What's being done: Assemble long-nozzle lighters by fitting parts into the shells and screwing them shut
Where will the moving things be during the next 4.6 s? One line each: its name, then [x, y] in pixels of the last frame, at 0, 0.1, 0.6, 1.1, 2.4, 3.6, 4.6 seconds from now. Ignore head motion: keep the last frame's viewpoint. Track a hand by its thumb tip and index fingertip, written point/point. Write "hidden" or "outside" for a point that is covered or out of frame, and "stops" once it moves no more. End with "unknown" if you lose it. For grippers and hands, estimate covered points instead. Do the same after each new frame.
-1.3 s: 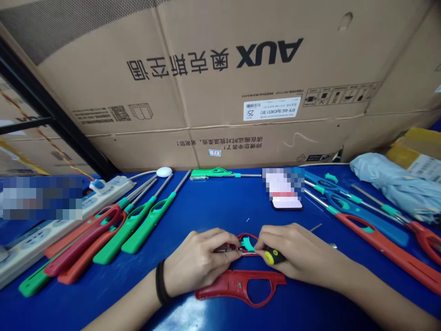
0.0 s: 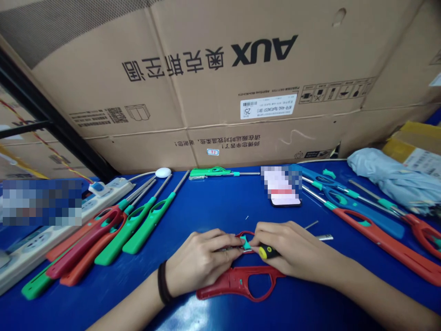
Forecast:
red lighter shell half: [240, 282] [240, 282] [240, 282] [240, 282] [240, 282] [234, 234] [233, 245]
black and yellow screwdriver: [271, 251] [271, 249] [265, 272] [268, 271] [277, 265] [295, 245] [288, 252]
left hand: [235, 257]/[247, 251] [235, 257]/[248, 250] [234, 255]/[245, 254] [226, 259]/[248, 256] [231, 258]/[246, 257] [227, 227]/[236, 223] [231, 262]/[233, 238]
right hand: [264, 254]/[253, 252] [260, 249]/[249, 244] [266, 261]/[250, 254] [264, 266]/[249, 256] [275, 259]/[249, 253] [272, 237]/[257, 221] [268, 247]/[257, 248]

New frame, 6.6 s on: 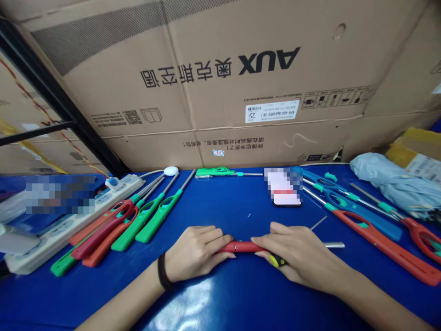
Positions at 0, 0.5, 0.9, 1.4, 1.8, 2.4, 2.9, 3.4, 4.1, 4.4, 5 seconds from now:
red long-nozzle lighter body: [245, 248] [249, 235] [247, 234] [247, 239] [247, 240] [262, 236] [265, 240] [264, 247] [240, 248] [233, 236] [228, 222]
red lighter shell half: [238, 246] [240, 233] [237, 231] [235, 239] [236, 238] [257, 235] [261, 238] [251, 242] [229, 259] [222, 248] [224, 227]
black and yellow screwdriver: [278, 260] [291, 239] [294, 240] [289, 248] [285, 249] [291, 245] [289, 252] [298, 217] [299, 226] stops
left hand: [235, 254]/[235, 241] [228, 244]/[230, 230] [227, 243]/[228, 215] [230, 256]/[227, 236] [233, 251]/[231, 234] [261, 245]/[262, 233] [265, 244]/[258, 244] [263, 252]/[258, 246] [256, 226]/[255, 239] [248, 224]/[248, 233] [244, 222]/[239, 225]
right hand: [264, 250]/[254, 246] [271, 237]/[262, 228] [272, 234]/[260, 224] [268, 241]/[261, 235] [268, 241]/[261, 240] [273, 240]/[274, 244] [283, 247]/[279, 252] [284, 223]/[276, 209] [281, 184]/[273, 187] [272, 177]/[265, 179] [245, 199]/[243, 200]

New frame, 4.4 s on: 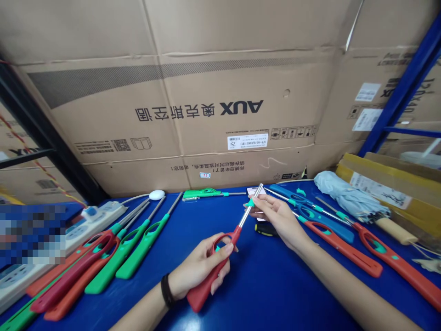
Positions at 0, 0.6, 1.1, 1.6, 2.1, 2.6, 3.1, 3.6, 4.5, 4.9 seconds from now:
red long-nozzle lighter body: [222, 256] [218, 242] [214, 241] [212, 244] [211, 251] [215, 244] [220, 240] [227, 227] [228, 230] [230, 274]
red lighter shell half: [212, 270] [214, 248] [210, 247] [208, 252] [201, 269] [211, 250] [217, 255] [227, 240] [220, 238] [216, 273]
left hand: [234, 242]/[236, 251] [231, 241]/[227, 245] [226, 243]/[220, 245] [228, 240]/[224, 238] [225, 240]/[227, 246] [231, 243]/[227, 233] [233, 237]/[229, 233] [237, 254]/[239, 278] [216, 236]/[218, 255] [197, 231]/[194, 277]
right hand: [252, 197]/[247, 199] [231, 219]/[229, 220] [225, 222]/[223, 220] [223, 219]/[220, 220] [224, 217]/[218, 222] [225, 222]/[221, 222] [228, 203]/[219, 209] [231, 183]/[220, 193] [267, 188]/[261, 187] [263, 216]/[265, 220]

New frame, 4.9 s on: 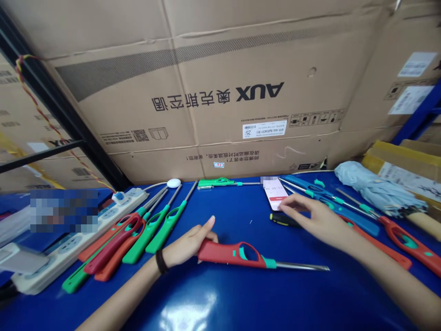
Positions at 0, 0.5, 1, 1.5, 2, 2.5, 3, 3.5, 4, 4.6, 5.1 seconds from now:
red long-nozzle lighter body: [247, 257] [263, 250] [264, 243] stops
red lighter shell half: [233, 255] [251, 248] [256, 242] stops
black and yellow screwdriver: [284, 219] [275, 214] [275, 227] [284, 219] stops
tiny silver screw: hidden [250, 221] [250, 221] [242, 215] [235, 234] [240, 238] [240, 239] [236, 240] [236, 238] [235, 237] hidden
left hand: [215, 217]/[213, 257] [236, 255]/[237, 242] [246, 218]/[242, 219] [245, 215]/[242, 218] [237, 233]/[236, 236] [240, 238]/[243, 242] [239, 235]/[239, 242] [235, 241]/[241, 243] [235, 236]/[238, 241] [231, 237]/[239, 241] [229, 239]/[242, 238]
right hand: [280, 206]/[281, 210] [259, 212]/[258, 216] [258, 228]/[261, 232] [280, 214]/[284, 213] [276, 223]/[276, 216] stops

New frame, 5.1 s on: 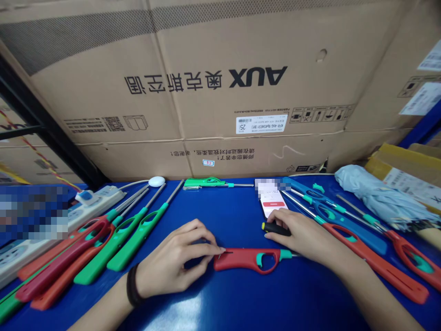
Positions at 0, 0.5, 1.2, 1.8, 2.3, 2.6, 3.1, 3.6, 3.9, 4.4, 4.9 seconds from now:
red long-nozzle lighter body: [255, 259] [255, 259] [255, 259] [255, 259] [259, 263] [263, 278] [262, 281] stops
red lighter shell half: [245, 259] [245, 259] [245, 259] [245, 259] [249, 262] [252, 275] stops
black and yellow screwdriver: [278, 229] [278, 229] [276, 229] [277, 226] [287, 200] [236, 218] [235, 227] [234, 228] [235, 229] [236, 228] [233, 236]
left hand: [211, 257]/[228, 256] [208, 257]/[228, 258] [208, 257]/[226, 259] [205, 257]/[226, 260] [227, 279]/[232, 253] [229, 286]/[237, 259] stops
right hand: [268, 234]/[270, 227] [268, 233]/[270, 228] [269, 234]/[270, 229] [267, 230]/[268, 227] [297, 196]/[295, 187] [235, 218]/[237, 201] [232, 227]/[234, 210] [232, 230]/[233, 211] [233, 230]/[234, 210] [234, 230]/[235, 211] [228, 240]/[233, 224]

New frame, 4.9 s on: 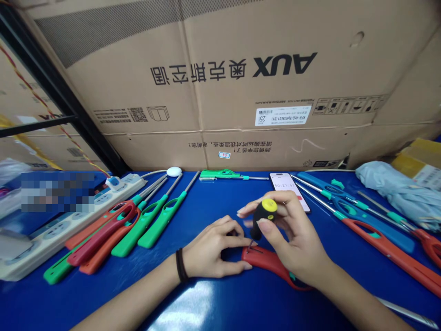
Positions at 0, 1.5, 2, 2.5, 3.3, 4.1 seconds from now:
red long-nozzle lighter body: [280, 268] [269, 266] [282, 270] [278, 271] [271, 267] [265, 264]
red lighter shell half: [270, 262] [262, 264] [272, 263] [269, 265] [264, 264] [258, 262]
black and yellow screwdriver: [263, 219] [259, 232] [260, 226] [263, 229] [262, 233] [256, 228]
left hand: [250, 270]/[256, 246] [251, 267]/[252, 250] [250, 268]/[254, 251] [249, 267]/[253, 250] [248, 267]/[252, 250] [248, 267]/[249, 252]
right hand: [258, 222]/[261, 208] [253, 241]/[253, 213] [270, 206]/[242, 222] [255, 234]/[255, 221] [255, 244]/[256, 222] [257, 231]/[245, 218]

